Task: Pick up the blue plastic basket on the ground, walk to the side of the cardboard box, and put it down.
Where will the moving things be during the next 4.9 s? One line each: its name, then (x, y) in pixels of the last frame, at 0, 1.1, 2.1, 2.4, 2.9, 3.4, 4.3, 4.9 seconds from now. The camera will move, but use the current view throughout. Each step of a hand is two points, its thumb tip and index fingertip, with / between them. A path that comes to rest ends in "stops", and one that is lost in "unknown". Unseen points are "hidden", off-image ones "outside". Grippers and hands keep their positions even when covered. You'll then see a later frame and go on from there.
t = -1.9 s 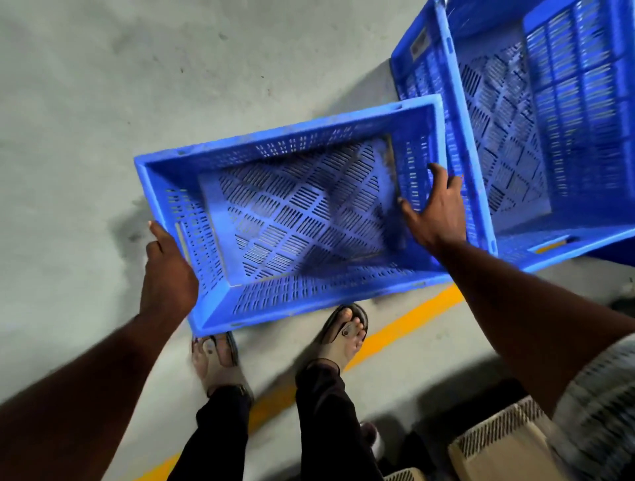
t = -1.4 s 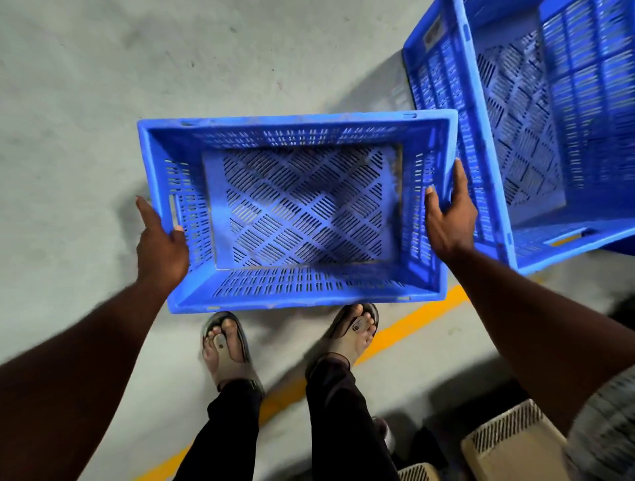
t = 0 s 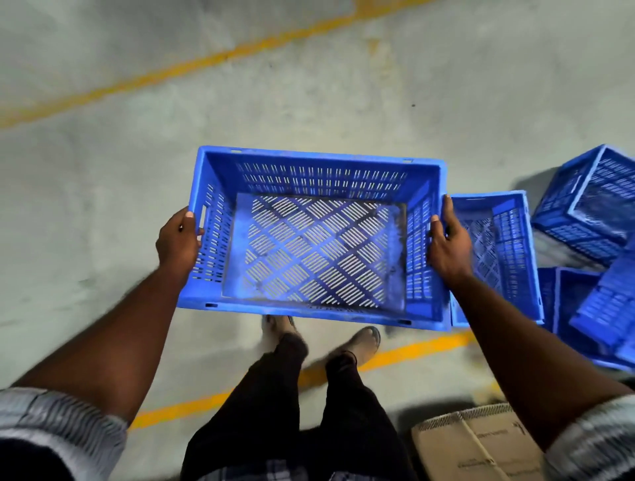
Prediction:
blue plastic basket: (317, 241) (178, 136) outside outside outside outside outside outside
left hand: (189, 215)/(200, 212) outside/(14, 135) outside outside outside outside outside outside
right hand: (432, 213)/(445, 195) (270, 46)/(277, 16) outside outside outside outside outside outside

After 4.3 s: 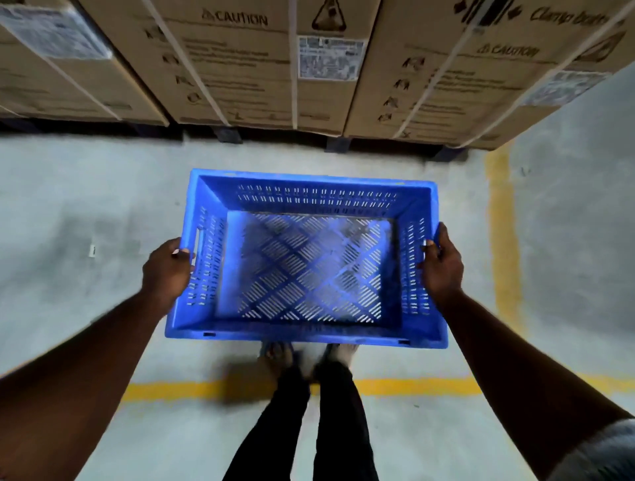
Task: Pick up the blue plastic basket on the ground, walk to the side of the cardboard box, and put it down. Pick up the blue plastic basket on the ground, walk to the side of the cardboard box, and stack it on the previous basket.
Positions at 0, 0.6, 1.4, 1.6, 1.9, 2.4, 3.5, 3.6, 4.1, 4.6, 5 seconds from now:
blue plastic basket: (310, 261) (319, 226) (324, 199) (324, 197) (322, 199) (322, 199) (322, 199) (322, 199) hidden hidden hidden
left hand: (183, 250)/(189, 242) (245, 224)/(245, 217) (258, 193)/(256, 187) (260, 209)/(255, 203) (274, 224)/(269, 215) (311, 277)/(301, 251) outside outside outside outside outside
right hand: (432, 244)/(443, 220) (394, 213)/(399, 200) (394, 195)/(397, 178) (391, 207)/(392, 197) (390, 234)/(387, 230) (390, 287)/(387, 277) outside outside outside outside unknown

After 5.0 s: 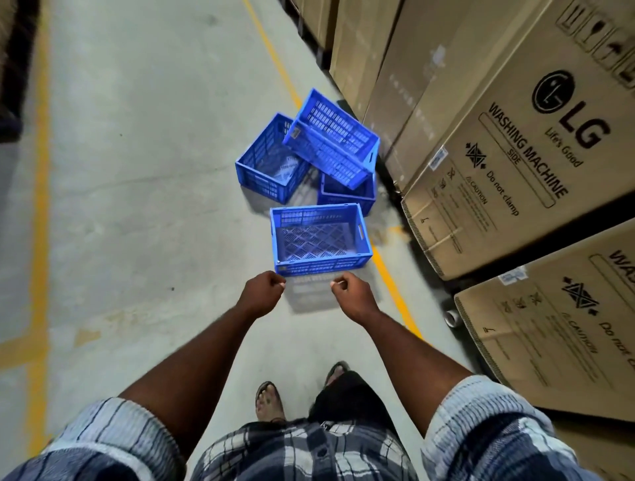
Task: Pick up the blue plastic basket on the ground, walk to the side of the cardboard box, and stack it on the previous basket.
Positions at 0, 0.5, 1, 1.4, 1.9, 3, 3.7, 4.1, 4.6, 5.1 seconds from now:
blue plastic basket: (319, 239) (319, 239) (319, 239) (319, 239) (318, 237) (317, 236) (309, 209) (280, 223) (182, 315) (67, 431)
left hand: (281, 286)/(283, 284) (318, 219)/(319, 220) (317, 209)/(316, 210) (296, 230)/(290, 229) (287, 234)/(277, 225) (273, 226)/(265, 219) (244, 201)/(238, 192) (197, 240)/(185, 227) (38, 445)/(8, 440) outside
right hand: (332, 284)/(334, 287) (370, 212)/(371, 214) (362, 204)/(364, 206) (354, 217)/(357, 217) (356, 228)/(366, 220) (365, 213)/(364, 204) (362, 166)/(359, 158) (331, 153)/(325, 145) (221, 200)/(208, 187) (68, 279)/(43, 278)

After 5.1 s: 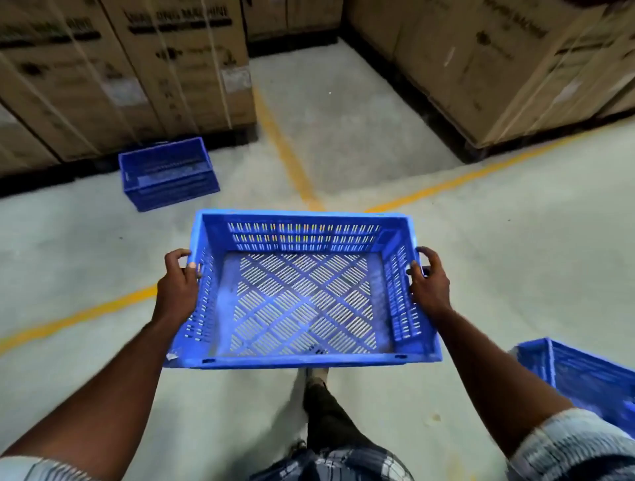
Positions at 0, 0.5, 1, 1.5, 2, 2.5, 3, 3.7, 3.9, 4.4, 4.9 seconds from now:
blue plastic basket: (304, 293) (255, 226) (166, 194) (121, 164) (120, 118) (118, 97) (129, 118) (155, 143) (158, 145) (154, 143) (153, 143)
left hand: (190, 263)/(190, 256) (146, 217)/(142, 210) (56, 194)/(53, 189) (15, 168)/(9, 163) (23, 117)/(19, 114) (29, 96)/(26, 95) (64, 118)/(61, 116) (102, 140)/(101, 139) (105, 139)/(102, 139) (103, 135)/(100, 134) (110, 146)/(101, 147)
right hand: (415, 264)/(415, 251) (348, 190)/(349, 182) (254, 156)/(251, 148) (202, 122)/(206, 116) (194, 87)/(192, 79) (183, 66)/(185, 63) (183, 94)/(186, 92) (195, 118)/(195, 115) (196, 118)/(196, 115) (190, 117)/(192, 115) (192, 134)/(193, 125)

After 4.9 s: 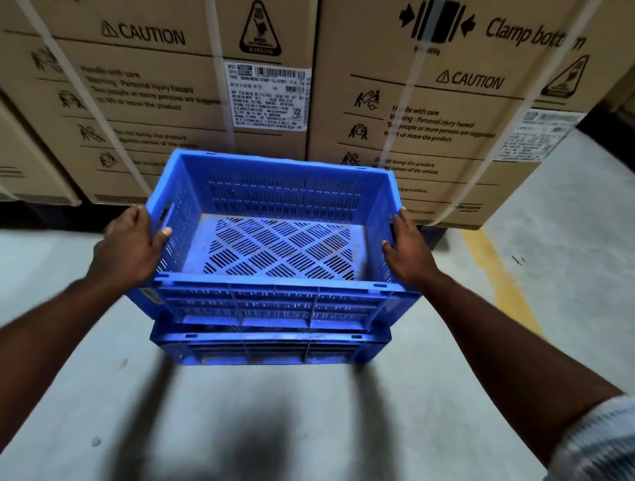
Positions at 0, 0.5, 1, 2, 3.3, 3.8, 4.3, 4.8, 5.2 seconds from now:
blue plastic basket: (278, 241) (279, 235) (275, 245) (277, 251) (276, 257) (275, 255) (276, 248) (270, 254) (270, 254)
left hand: (164, 225)/(144, 219) (244, 267)/(229, 269) (240, 281)/(222, 287) (235, 292)/(220, 296) (235, 299)/(214, 306) (236, 297)/(220, 300) (228, 319)/(222, 298) outside/(120, 362) unknown
right hand: (386, 245)/(394, 219) (319, 255)/(329, 251) (302, 284)/(331, 286) (303, 299)/(334, 299) (304, 302)/(336, 303) (305, 298)/(337, 301) (313, 316)/(334, 304) outside/(465, 400) unknown

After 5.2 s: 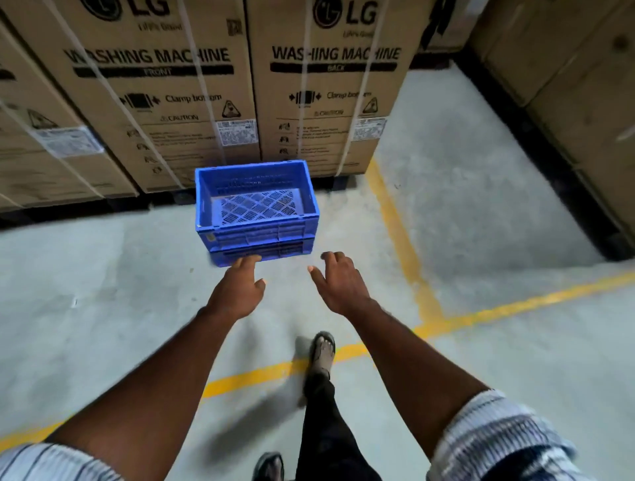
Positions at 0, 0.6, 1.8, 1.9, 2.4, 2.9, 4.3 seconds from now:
left hand: (262, 280)/(257, 257) outside/(463, 461) outside outside outside outside outside
right hand: (312, 266)/(324, 259) outside outside outside outside outside outside

